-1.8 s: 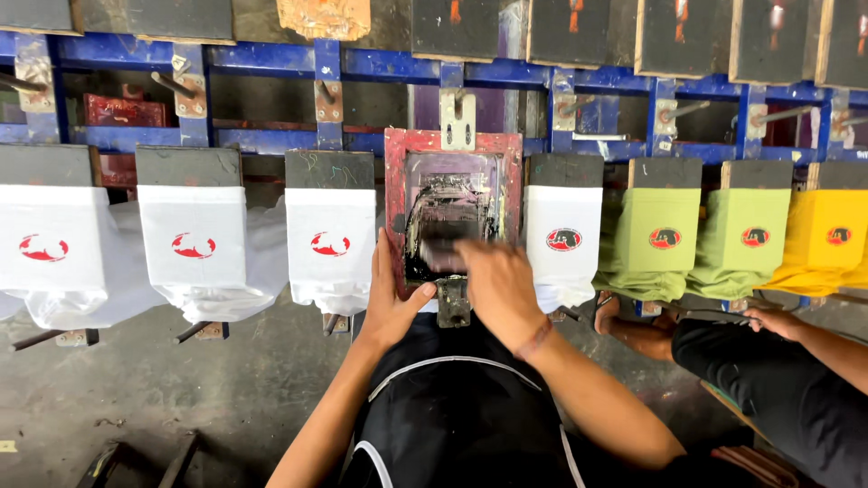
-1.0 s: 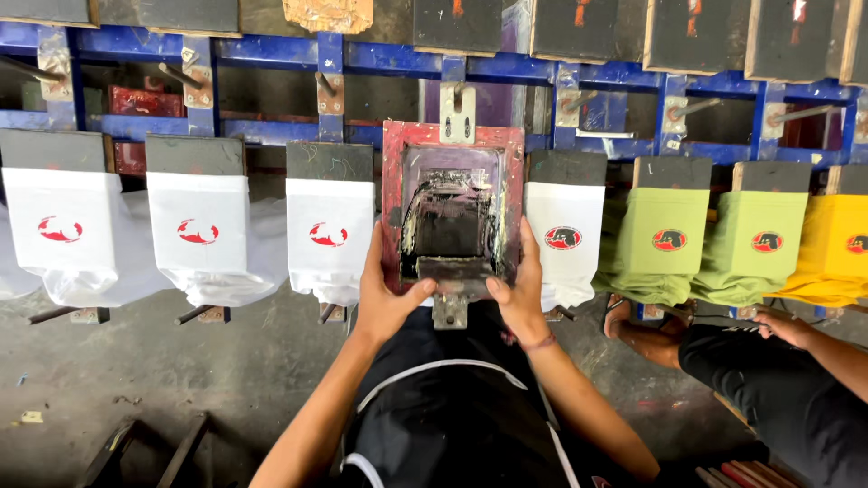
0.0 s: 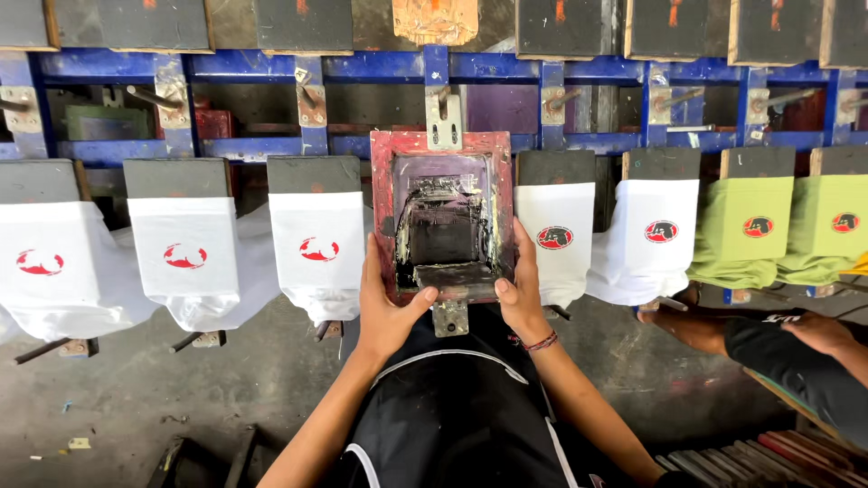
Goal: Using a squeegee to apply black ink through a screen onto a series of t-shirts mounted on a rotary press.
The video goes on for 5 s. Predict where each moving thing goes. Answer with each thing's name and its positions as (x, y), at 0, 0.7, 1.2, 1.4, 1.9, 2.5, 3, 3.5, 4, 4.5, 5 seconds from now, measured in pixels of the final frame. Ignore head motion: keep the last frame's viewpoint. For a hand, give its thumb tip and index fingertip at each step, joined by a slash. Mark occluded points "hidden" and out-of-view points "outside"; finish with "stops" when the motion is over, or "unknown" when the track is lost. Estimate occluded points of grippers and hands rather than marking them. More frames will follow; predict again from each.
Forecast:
red-framed printing screen: (442, 217) (445, 218) (446, 211) (444, 214) (450, 217) (331, 238) (313, 220) (315, 220) (314, 219) (314, 221) (311, 228)
ink-stained squeegee: (452, 275) (454, 273) (453, 249) (454, 260) (458, 276) (346, 289) (316, 283) (310, 284) (332, 278) (319, 283) (314, 290)
left hand: (439, 291)/(370, 234) (440, 277)/(373, 229) (437, 278)/(374, 227) (440, 285)/(371, 227) (442, 288)/(372, 230) (316, 288)/(255, 256) (294, 278)/(241, 233) (299, 281)/(243, 232) (294, 287)/(244, 232) (306, 300)/(244, 235) (293, 314)/(228, 248)
right hand: (499, 284)/(520, 218) (455, 302)/(457, 249) (472, 259)/(454, 244) (470, 266)/(456, 252) (488, 290)/(526, 210) (378, 282)/(422, 209) (352, 284)/(404, 207) (301, 309)/(322, 225) (350, 279)/(331, 262) (324, 306)/(319, 258) (336, 308)/(401, 224)

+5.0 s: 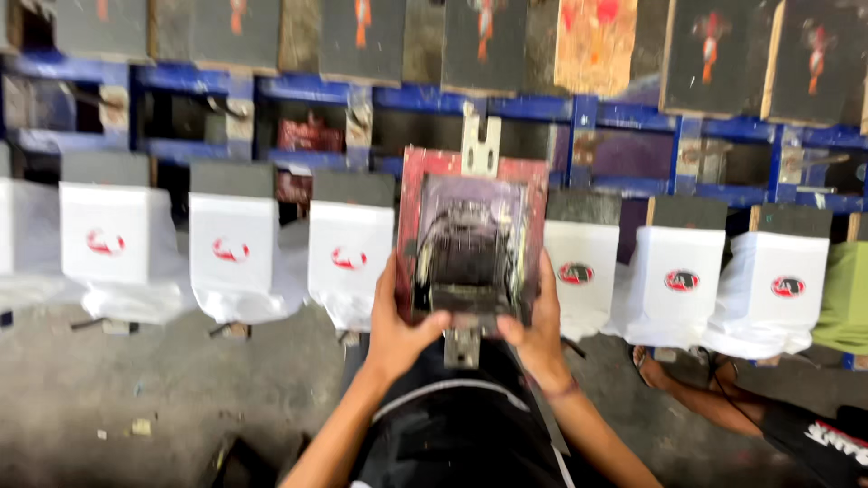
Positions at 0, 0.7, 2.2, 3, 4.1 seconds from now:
red-framed printing screen: (469, 244) (345, 225) (342, 230) (331, 238) (222, 223)
ink-stained squeegee: (465, 301) (344, 283) (346, 284) (327, 298) (205, 281)
left hand: (445, 320)/(387, 253) (319, 278)/(277, 235) (318, 302)/(280, 237) (307, 312)/(262, 251) (193, 282)/(162, 228)
right hand: (495, 319)/(544, 250) (375, 280)/(428, 231) (353, 288)/(347, 271) (342, 310)/(416, 230) (195, 302)/(261, 223)

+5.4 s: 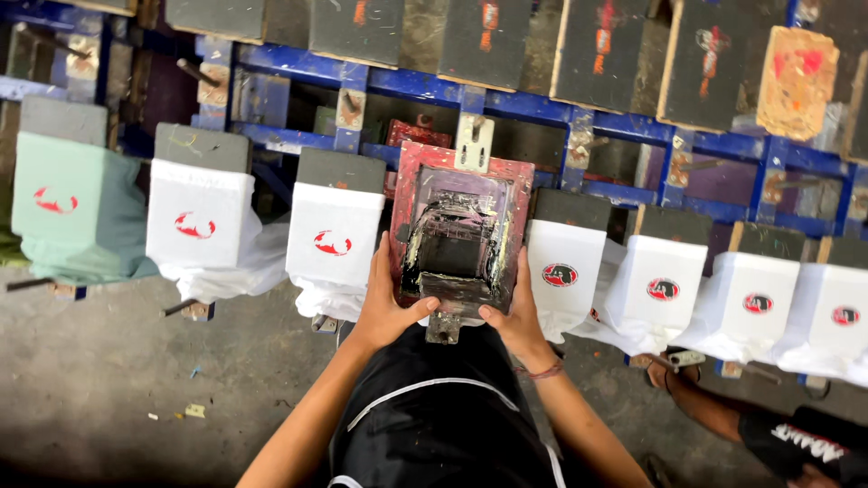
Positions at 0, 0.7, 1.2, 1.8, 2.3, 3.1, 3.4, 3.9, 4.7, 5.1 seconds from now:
red-framed printing screen: (458, 233) (332, 221) (333, 213) (332, 217) (334, 215) (219, 221) (178, 199) (181, 196) (176, 193) (177, 190)
ink-stained squeegee: (454, 290) (328, 271) (327, 269) (324, 266) (327, 279) (209, 282) (161, 255) (159, 256) (179, 261) (177, 260)
left hand: (438, 304)/(382, 233) (303, 264)/(254, 215) (304, 277)/(260, 216) (302, 284)/(262, 215) (305, 297)/(262, 219) (177, 279)/(149, 231) (127, 241)/(107, 194) (138, 276)/(116, 207) (136, 262)/(118, 194) (143, 275)/(116, 193)
right hand: (474, 311)/(527, 245) (367, 268)/(422, 227) (358, 284)/(416, 230) (344, 278)/(333, 255) (347, 297)/(332, 272) (249, 276)/(321, 221) (205, 252)/(290, 210) (197, 278)/(279, 216) (211, 267)/(199, 252) (206, 271)/(193, 252)

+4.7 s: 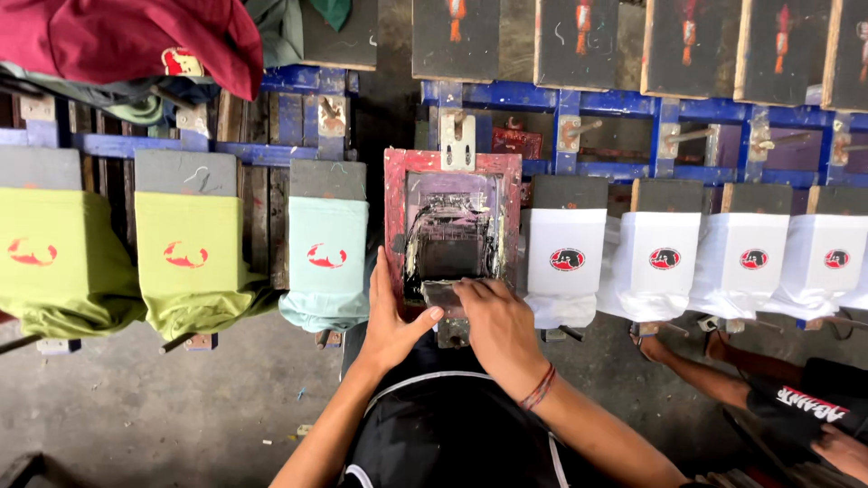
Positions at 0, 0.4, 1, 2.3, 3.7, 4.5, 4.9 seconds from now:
red-framed printing screen: (452, 235) (450, 231) (460, 236) (325, 226) (324, 229) (178, 237) (176, 226)
ink-stained squeegee: (457, 296) (459, 295) (465, 303) (319, 287) (324, 289) (180, 298) (176, 290)
left hand: (445, 304)/(379, 242) (450, 314)/(378, 241) (448, 328)/(375, 254) (307, 306)/(246, 239) (301, 307)/(248, 237) (126, 296)/(91, 245) (137, 305)/(98, 242)
right hand: (476, 296)/(457, 284) (474, 301)/(457, 285) (505, 314)/(526, 234) (308, 322)/(339, 246) (355, 307)/(409, 234) (218, 297)/(293, 233) (212, 303)/(286, 229)

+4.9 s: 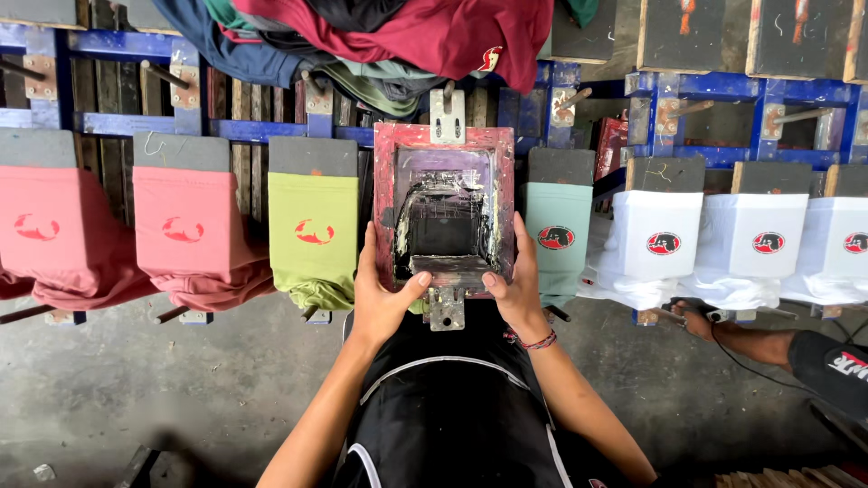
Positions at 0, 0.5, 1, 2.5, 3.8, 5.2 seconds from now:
red-framed printing screen: (443, 210) (444, 205) (441, 207) (434, 205) (316, 217) (312, 220)
ink-stained squeegee: (448, 267) (448, 263) (443, 267) (439, 269) (327, 276) (317, 274)
left hand: (429, 278)/(369, 224) (430, 277)/(368, 218) (423, 280)/(366, 224) (425, 291)/(366, 217) (291, 289)/(243, 230) (285, 276)/(243, 226)
right hand: (482, 279)/(520, 214) (487, 276)/(523, 209) (481, 284)/(520, 217) (448, 302)/(460, 230) (362, 291)/(408, 222) (326, 267)/(395, 209)

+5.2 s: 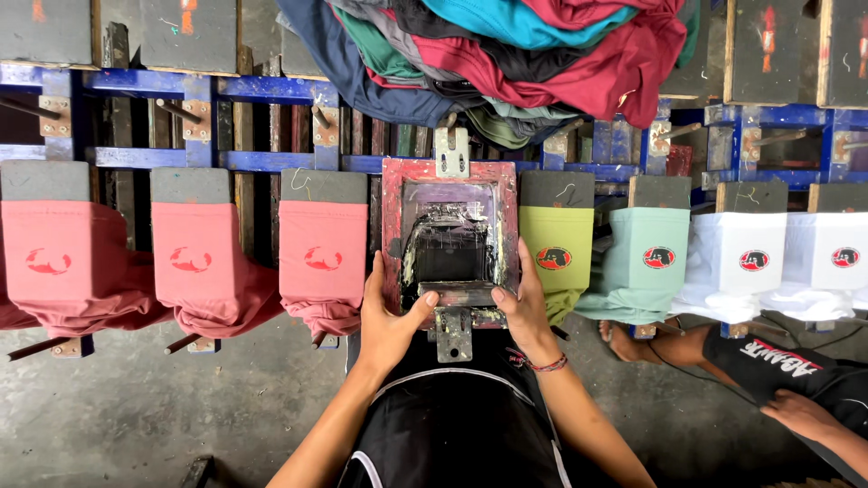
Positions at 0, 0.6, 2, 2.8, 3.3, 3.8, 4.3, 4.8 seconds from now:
red-framed printing screen: (450, 244) (446, 236) (440, 230) (439, 240) (314, 246) (306, 242) stops
ink-stained squeegee: (456, 294) (454, 289) (446, 275) (443, 302) (315, 300) (306, 301) stops
left hand: (437, 297)/(374, 251) (431, 300)/(370, 248) (429, 301)/(370, 235) (429, 313)/(363, 251) (286, 302)/(238, 250) (285, 323)/(239, 252) (285, 315)/(241, 250) (289, 304)/(243, 249)
right hand: (485, 288)/(516, 231) (492, 291)/(518, 231) (465, 282)/(446, 263) (481, 307)/(512, 242) (352, 297)/(401, 243) (353, 261)/(315, 266) (341, 246)/(308, 262) (324, 293)/(392, 235)

